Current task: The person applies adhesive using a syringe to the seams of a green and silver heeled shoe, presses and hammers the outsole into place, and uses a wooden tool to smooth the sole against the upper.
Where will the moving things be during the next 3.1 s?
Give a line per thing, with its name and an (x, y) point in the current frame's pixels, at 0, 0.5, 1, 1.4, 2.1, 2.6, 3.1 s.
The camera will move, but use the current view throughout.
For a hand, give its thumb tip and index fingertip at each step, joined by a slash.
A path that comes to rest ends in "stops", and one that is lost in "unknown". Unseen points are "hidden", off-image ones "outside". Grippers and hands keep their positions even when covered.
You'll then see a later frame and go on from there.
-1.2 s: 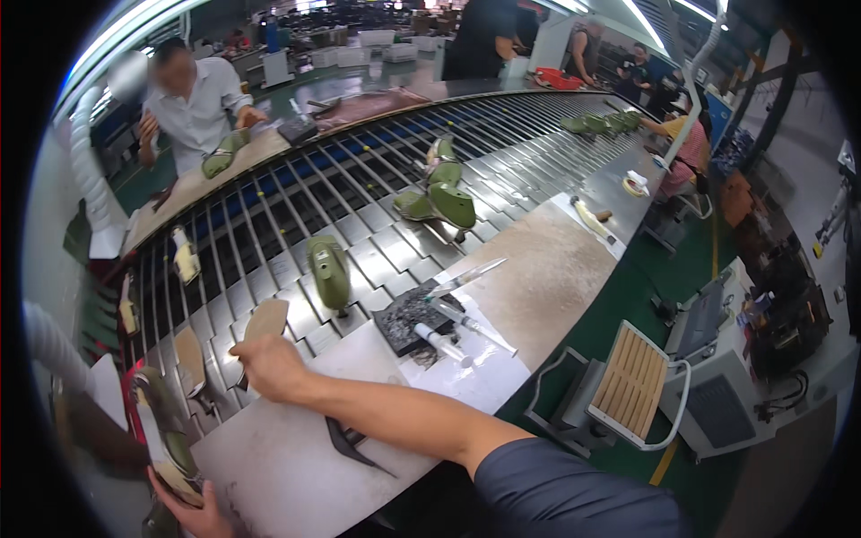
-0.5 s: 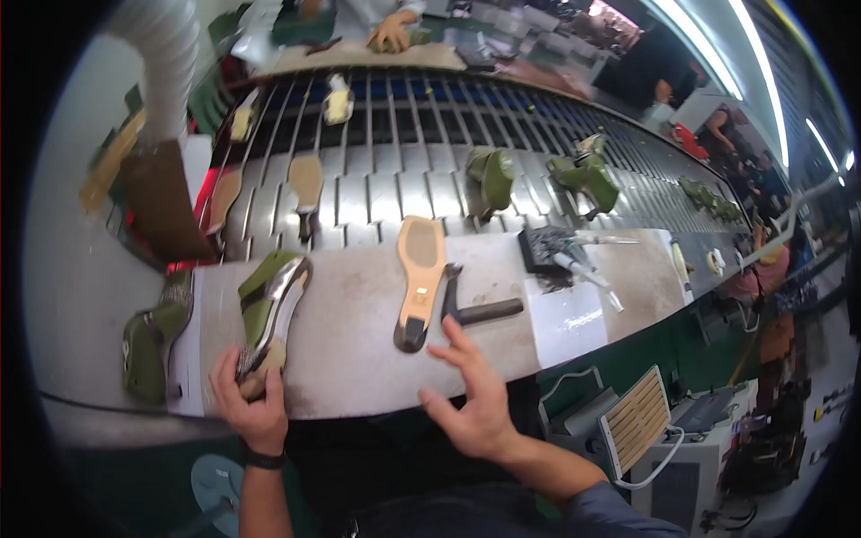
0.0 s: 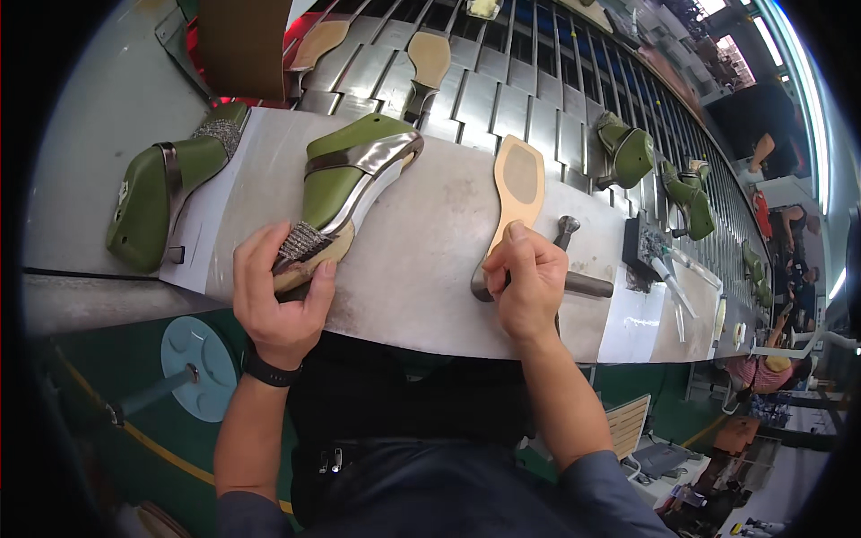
green and silver heeled shoe: (347, 191) (342, 192) (260, 175) (273, 151) (424, 245) (402, 249) (477, 295)
tan outsole with black heel: (515, 208) (510, 208) (503, 206) (525, 259) (512, 277) (503, 333) (536, 184)
left hand: (323, 255)/(285, 217) (304, 272)/(267, 234) (219, 157)/(220, 99) (185, 76)/(261, 37) (242, 86)/(427, 102) (282, 143)/(400, 125) (488, 343)/(446, 158)
right hand: (507, 216)/(487, 258) (474, 224)/(484, 266) (480, 251)/(496, 243) (535, 342)/(543, 324) (524, 356)/(524, 338) (526, 383)/(509, 364) (519, 312)/(533, 209)

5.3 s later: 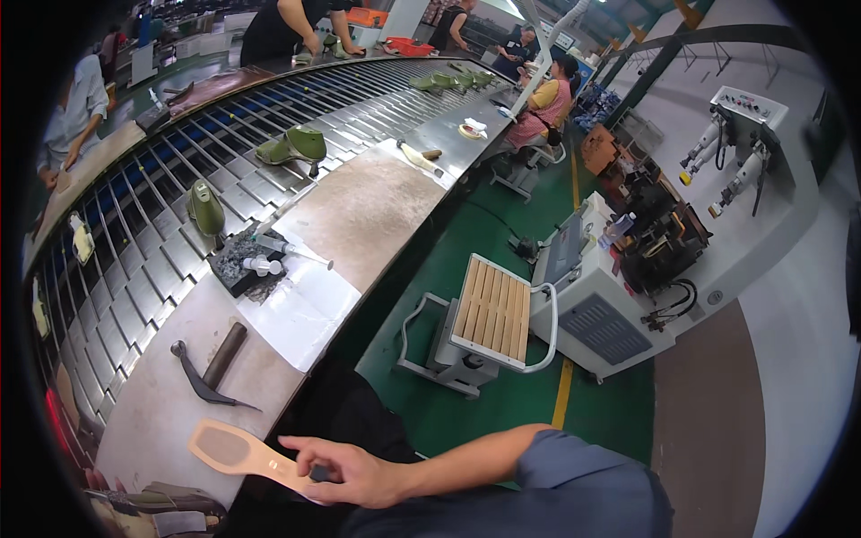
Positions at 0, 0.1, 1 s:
tan outsole with black heel: (256, 457) (276, 486) (209, 520)
right hand: (300, 481)/(291, 465) (299, 477)/(290, 467) (211, 522)/(213, 531)

